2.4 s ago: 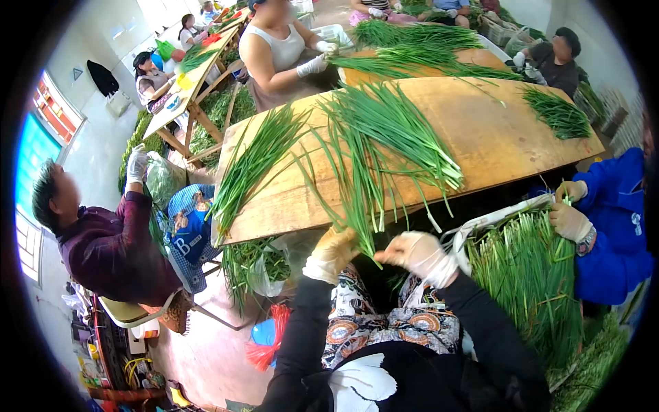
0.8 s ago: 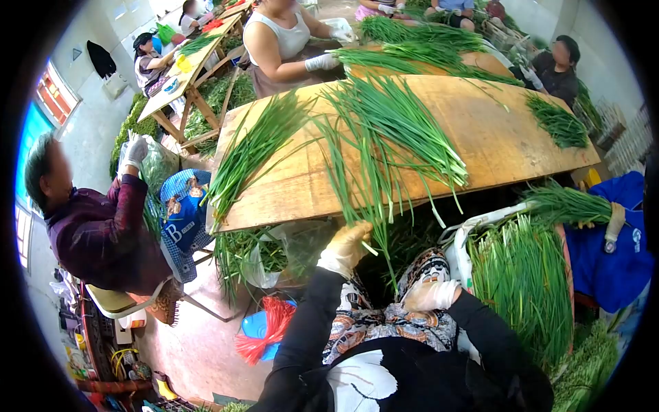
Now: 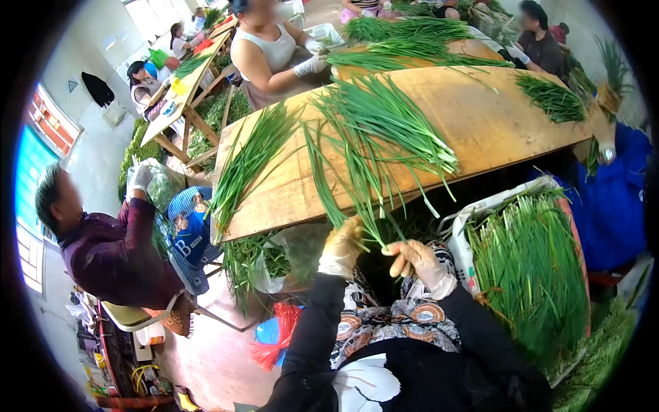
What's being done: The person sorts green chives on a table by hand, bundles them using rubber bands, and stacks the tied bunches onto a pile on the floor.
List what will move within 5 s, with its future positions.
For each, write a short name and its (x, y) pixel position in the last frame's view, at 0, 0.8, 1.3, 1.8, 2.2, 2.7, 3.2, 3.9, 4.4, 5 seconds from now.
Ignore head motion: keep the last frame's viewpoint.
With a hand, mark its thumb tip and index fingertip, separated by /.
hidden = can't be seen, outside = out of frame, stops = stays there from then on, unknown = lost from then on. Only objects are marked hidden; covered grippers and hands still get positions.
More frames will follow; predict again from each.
gathered bunch of green chives: (329, 198) (346, 210) (321, 208) (329, 203) (314, 167) (339, 167) (324, 177) (305, 159) (303, 168) (366, 180)
left hand: (353, 218)/(360, 217) (366, 237)/(375, 233) (351, 224)/(358, 219) (359, 224)/(368, 222) (337, 194)/(338, 191) (353, 193)/(356, 190) (355, 205)/(354, 200) (332, 186)/(338, 183) (320, 187)/(321, 178) (391, 210)/(389, 200)
right hand: (400, 245)/(387, 252) (384, 245)/(379, 253) (395, 254)/(399, 262) (374, 243)/(380, 238) (380, 218)/(404, 223) (394, 184)/(387, 204) (395, 273)/(410, 268) (381, 251)/(383, 258) (428, 295)/(429, 269) (385, 248)/(397, 248)

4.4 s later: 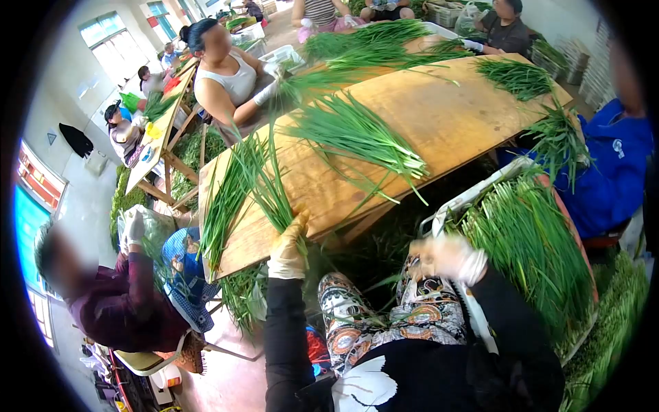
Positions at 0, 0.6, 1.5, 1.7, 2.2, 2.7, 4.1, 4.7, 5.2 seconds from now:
gathered bunch of green chives: (276, 201) (337, 202) (331, 215) (328, 216) (290, 210) (236, 206) (303, 210) (318, 208) (295, 200)
left hand: (295, 216)/(295, 207) (365, 226)/(363, 216) (359, 239)/(360, 232) (361, 243)/(358, 234) (316, 237)/(316, 232) (252, 226)/(257, 210) (338, 234)/(334, 227) (355, 237)/(353, 234) (304, 235)/(311, 217)
right hand: (418, 299)/(416, 273) (365, 263)/(378, 260) (367, 256)/(364, 263) (363, 253)/(371, 260) (404, 194)/(416, 194) (407, 112)/(406, 115) (367, 219)/(377, 216) (355, 243)/(363, 247) (416, 216)/(412, 239)

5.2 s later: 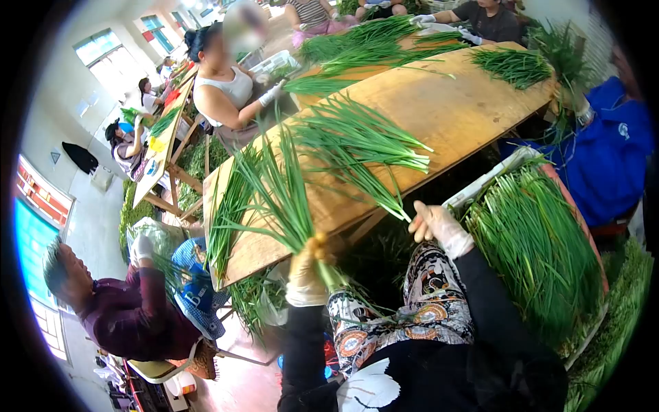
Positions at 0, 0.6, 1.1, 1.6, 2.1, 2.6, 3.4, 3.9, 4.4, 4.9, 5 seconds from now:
gathered bunch of green chives: (290, 206) (346, 210) (331, 202) (340, 207) (302, 205) (301, 203) (304, 204) (329, 207) (304, 196) (350, 195) (351, 200)
left hand: (301, 241)/(308, 222) (369, 239)/(370, 236) (358, 227)/(361, 224) (361, 241)/(363, 230) (342, 234)/(334, 226) (332, 233)/(334, 229) (343, 225)/(343, 223) (362, 235)/(362, 231) (347, 215)/(347, 213) (371, 229)/(381, 223) (380, 239)/(389, 236)
right hand: (415, 215)/(413, 238) (382, 263)/(392, 272) (400, 267)/(398, 285) (368, 261)/(383, 269) (377, 281)/(392, 284) (374, 228)/(377, 234) (412, 291)/(419, 285) (371, 245)/(371, 254) (392, 254)/(408, 265) (400, 217)/(387, 221) (392, 223)/(387, 235)

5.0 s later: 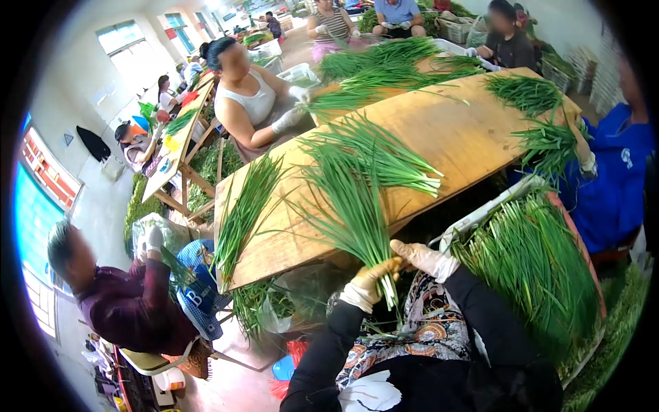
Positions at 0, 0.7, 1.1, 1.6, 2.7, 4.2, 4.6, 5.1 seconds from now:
gathered bunch of green chives: (360, 218) (456, 66) (445, 125) (452, 137) stops
loose pile of green chives: (381, 159) (381, 159) (381, 159) (363, 196) (349, 221) stops
small bunch of green chives: hidden hidden hidden hidden (290, 226) (311, 236) (319, 234) (309, 242)
left hand: (385, 257)/(393, 254) (398, 291)/(398, 275) (392, 285)/(394, 276) (371, 243)/(377, 239) (327, 257)/(333, 247) (338, 247)/(345, 244) (353, 254)/(352, 251) (336, 272)/(335, 267)
right hand: (397, 243)/(392, 253) (461, 123)/(465, 114) (446, 149)/(457, 127) (373, 253)/(384, 249) (400, 334)/(405, 334) (393, 295)/(396, 302) (370, 282)/(383, 273) (384, 268)/(388, 269)

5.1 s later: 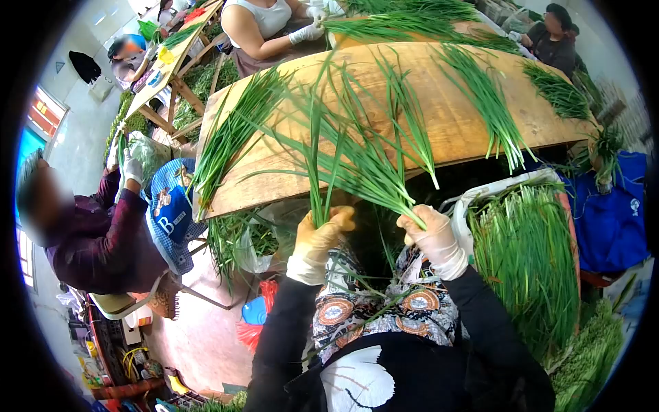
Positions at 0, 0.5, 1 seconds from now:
small bunch of green chives: (319, 170) (307, 170) (342, 159)
left hand: (348, 214)/(345, 207) (338, 214)/(329, 191) (376, 196)/(377, 193)
right hand: (403, 220)/(406, 223) (398, 287)/(398, 280) (388, 206)/(400, 210)

